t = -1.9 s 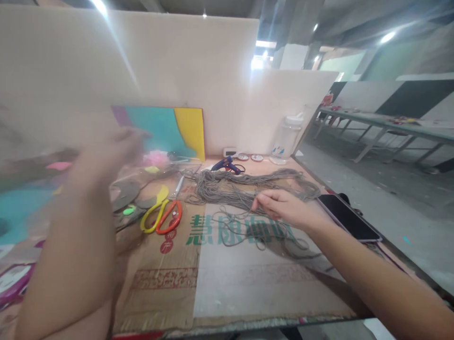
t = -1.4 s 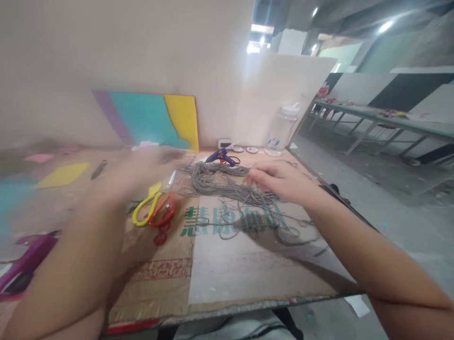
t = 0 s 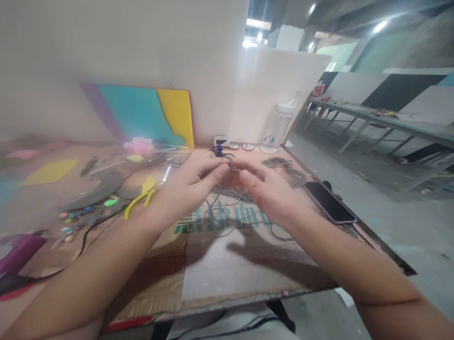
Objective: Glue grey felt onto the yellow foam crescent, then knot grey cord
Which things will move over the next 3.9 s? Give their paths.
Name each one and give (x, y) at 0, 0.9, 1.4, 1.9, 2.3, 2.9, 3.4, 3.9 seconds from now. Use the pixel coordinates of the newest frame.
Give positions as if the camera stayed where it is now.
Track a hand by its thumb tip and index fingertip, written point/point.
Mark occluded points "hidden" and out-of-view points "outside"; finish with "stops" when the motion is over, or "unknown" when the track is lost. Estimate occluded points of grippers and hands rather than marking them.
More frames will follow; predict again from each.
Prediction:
grey cord bundle: (233, 183) (244, 182) (247, 184) (241, 183) stops
left hand: (232, 168)/(237, 171) (228, 180)/(222, 194) (238, 198)/(234, 210) (239, 201)/(232, 214) (239, 200)/(233, 214) (247, 216)/(242, 228) (246, 198)/(240, 179) (261, 337)/outside
right hand: (239, 173)/(230, 169) (261, 185)/(258, 209) (275, 185)/(271, 211) (264, 192)/(256, 205) (256, 194)/(249, 202) (251, 199)/(237, 169) (250, 199)/(249, 208) (256, 180)/(242, 173)

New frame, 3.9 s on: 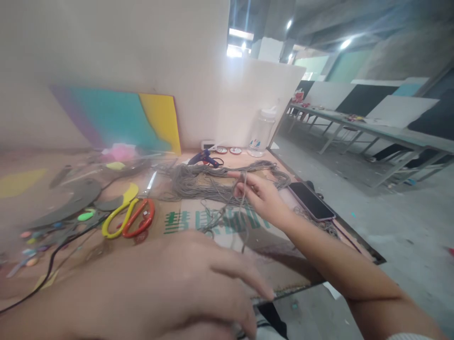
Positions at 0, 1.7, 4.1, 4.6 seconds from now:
grey cord bundle: (223, 186) (233, 185) stops
left hand: outside (170, 200)/(175, 192) (225, 201)/(220, 214) (221, 192)/(217, 203)
right hand: (241, 184)/(228, 177) (343, 166)/(354, 201) unknown

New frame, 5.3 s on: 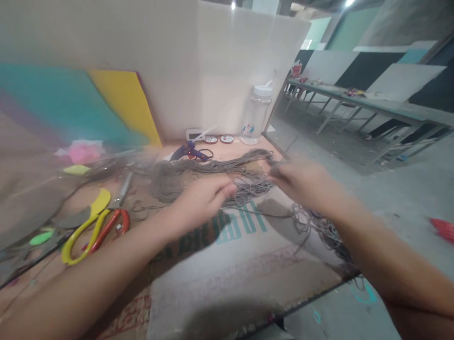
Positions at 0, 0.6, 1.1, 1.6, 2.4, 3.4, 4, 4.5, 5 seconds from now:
grey cord bundle: (223, 178) (223, 178) (229, 178) (233, 180) (247, 180) (243, 181) (247, 183) (242, 182) (232, 182)
left hand: (235, 190)/(230, 202) (233, 200)/(237, 205) (230, 151)/(237, 156) (240, 162)/(237, 169) (260, 159)/(258, 167) (261, 158)/(259, 162) (261, 170)/(262, 170) (232, 168)/(240, 157) (228, 163)/(230, 156)
right hand: (266, 185)/(273, 184) (247, 218)/(255, 233) (254, 127)/(223, 127) (242, 162)/(250, 169) (307, 113)/(282, 120) unknown

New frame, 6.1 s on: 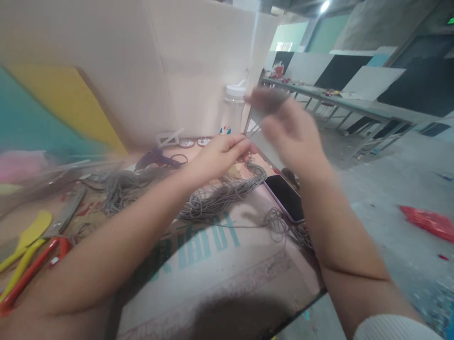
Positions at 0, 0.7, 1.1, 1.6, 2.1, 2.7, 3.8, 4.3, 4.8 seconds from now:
grey cord bundle: (213, 192) (213, 192) (214, 189) (215, 189) (215, 190) (216, 190) (212, 193) (215, 194) (203, 190)
left hand: (250, 140)/(252, 154) (239, 161)/(241, 167) (230, 159)/(232, 151) (241, 165)/(248, 157) (237, 157)/(239, 151) (231, 160)/(229, 164) (226, 173)/(242, 156) (228, 169)/(231, 171) (190, 117)/(192, 119)
right hand: (267, 119)/(252, 106) (241, 162)/(240, 163) (243, 160)/(244, 164) (235, 163)/(240, 172) (242, 153)/(239, 148) (243, 155)/(239, 149) (232, 168)/(224, 162) (235, 162)/(234, 165) (250, 182)/(255, 185)

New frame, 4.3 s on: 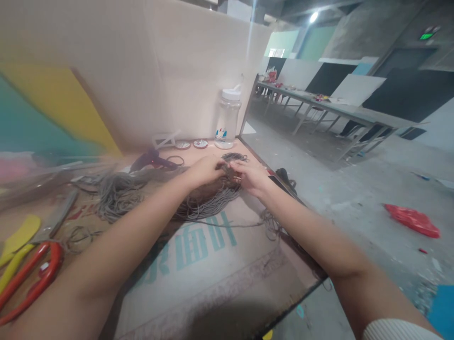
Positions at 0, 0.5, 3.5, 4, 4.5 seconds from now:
grey cord bundle: (211, 195) (200, 191) (187, 191) (184, 191) (187, 217)
left hand: (224, 170)/(227, 172) (187, 120)/(189, 121) unknown
right hand: (231, 164)/(230, 167) (245, 183)/(250, 186) (263, 98)/(262, 101) unknown

